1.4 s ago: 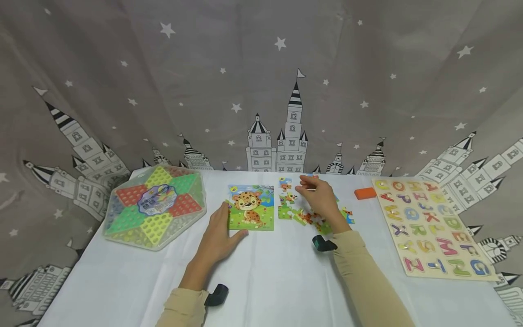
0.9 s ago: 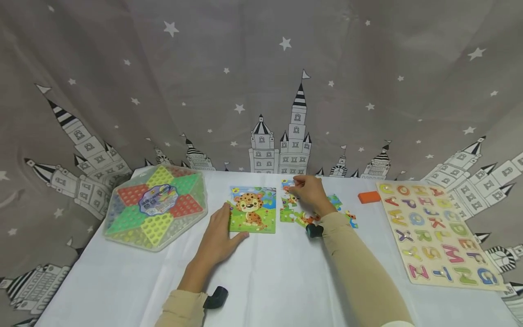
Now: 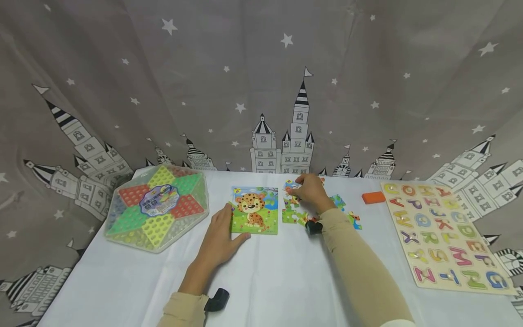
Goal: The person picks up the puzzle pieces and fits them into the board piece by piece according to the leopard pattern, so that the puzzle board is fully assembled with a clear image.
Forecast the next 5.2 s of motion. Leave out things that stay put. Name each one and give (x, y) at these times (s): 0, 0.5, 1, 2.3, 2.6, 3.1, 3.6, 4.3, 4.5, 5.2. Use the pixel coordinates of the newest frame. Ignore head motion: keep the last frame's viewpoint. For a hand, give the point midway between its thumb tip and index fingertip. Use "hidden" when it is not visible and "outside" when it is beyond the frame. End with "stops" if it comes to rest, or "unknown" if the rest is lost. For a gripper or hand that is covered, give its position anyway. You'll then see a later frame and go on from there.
blue corner puzzle piece with yellow bee: (291, 186) (263, 190) (243, 193) stops
green edge puzzle piece with leopard cheek: (292, 203) (292, 203) (292, 203) (292, 203) (292, 203) (292, 203) (293, 200) (267, 202) (247, 204) (240, 206)
right hand: (282, 187) (257, 187) (240, 199) (238, 190) (275, 185) (301, 190) (283, 199) (261, 198) (244, 201) (233, 201)

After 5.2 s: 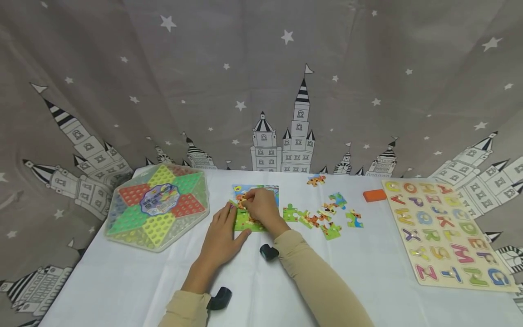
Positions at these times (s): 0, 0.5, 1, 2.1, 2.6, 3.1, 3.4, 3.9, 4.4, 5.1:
green grass corner puzzle piece: (290, 214) (290, 214) (290, 214) (290, 214) (290, 214) (290, 214) (291, 214) (289, 215) (278, 212) (238, 222)
right hand: (234, 200) (233, 204) (232, 205) (232, 205) (231, 205) (273, 197) (288, 209) (283, 213) (267, 204) (233, 214)

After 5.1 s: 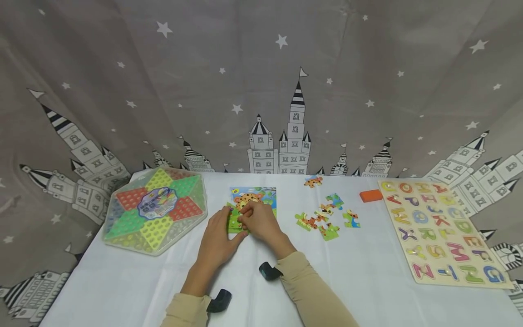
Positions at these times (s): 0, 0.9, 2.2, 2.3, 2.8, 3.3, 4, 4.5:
green edge puzzle piece with leopard paws: (308, 222) (308, 222) (284, 223) (272, 220) (249, 222) (249, 223) stops
right hand: (230, 216) (240, 213) (274, 216) (265, 212) (241, 212) (241, 216) (286, 209) (319, 226)

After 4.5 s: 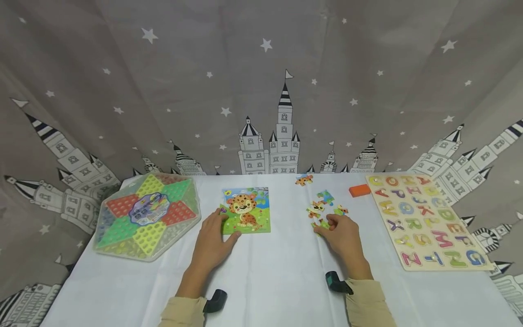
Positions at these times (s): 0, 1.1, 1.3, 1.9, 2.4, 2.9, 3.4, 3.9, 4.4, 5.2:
green corner puzzle piece with orange patch: (324, 224) (292, 221) (272, 221) (262, 219) (260, 224) stops
right hand: (311, 222) (285, 212) (264, 210) (249, 212) (250, 213) (293, 197) (332, 208) (332, 215) (333, 214) (327, 207)

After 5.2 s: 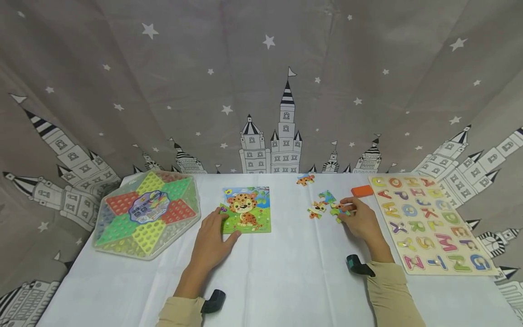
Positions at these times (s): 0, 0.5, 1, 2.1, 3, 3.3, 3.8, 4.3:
green and blue edge puzzle piece: (339, 211) (278, 209) (259, 206) stops
blue corner puzzle piece with foliage: (327, 197) (327, 197) (327, 197) (327, 197) (326, 196) (326, 196) (324, 194) (281, 192)
right hand: (329, 208) (268, 204) (246, 202) (256, 201) (317, 192) (316, 195) (316, 190) (271, 187)

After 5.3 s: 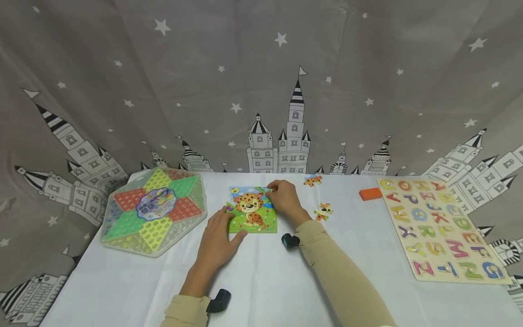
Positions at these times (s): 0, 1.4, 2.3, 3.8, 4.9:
puzzle piece with spotted leopard forehead: (313, 181) (314, 181) (273, 190) (253, 196) (253, 196)
right hand: (256, 191) (306, 179) (269, 182) (255, 189) (304, 203)

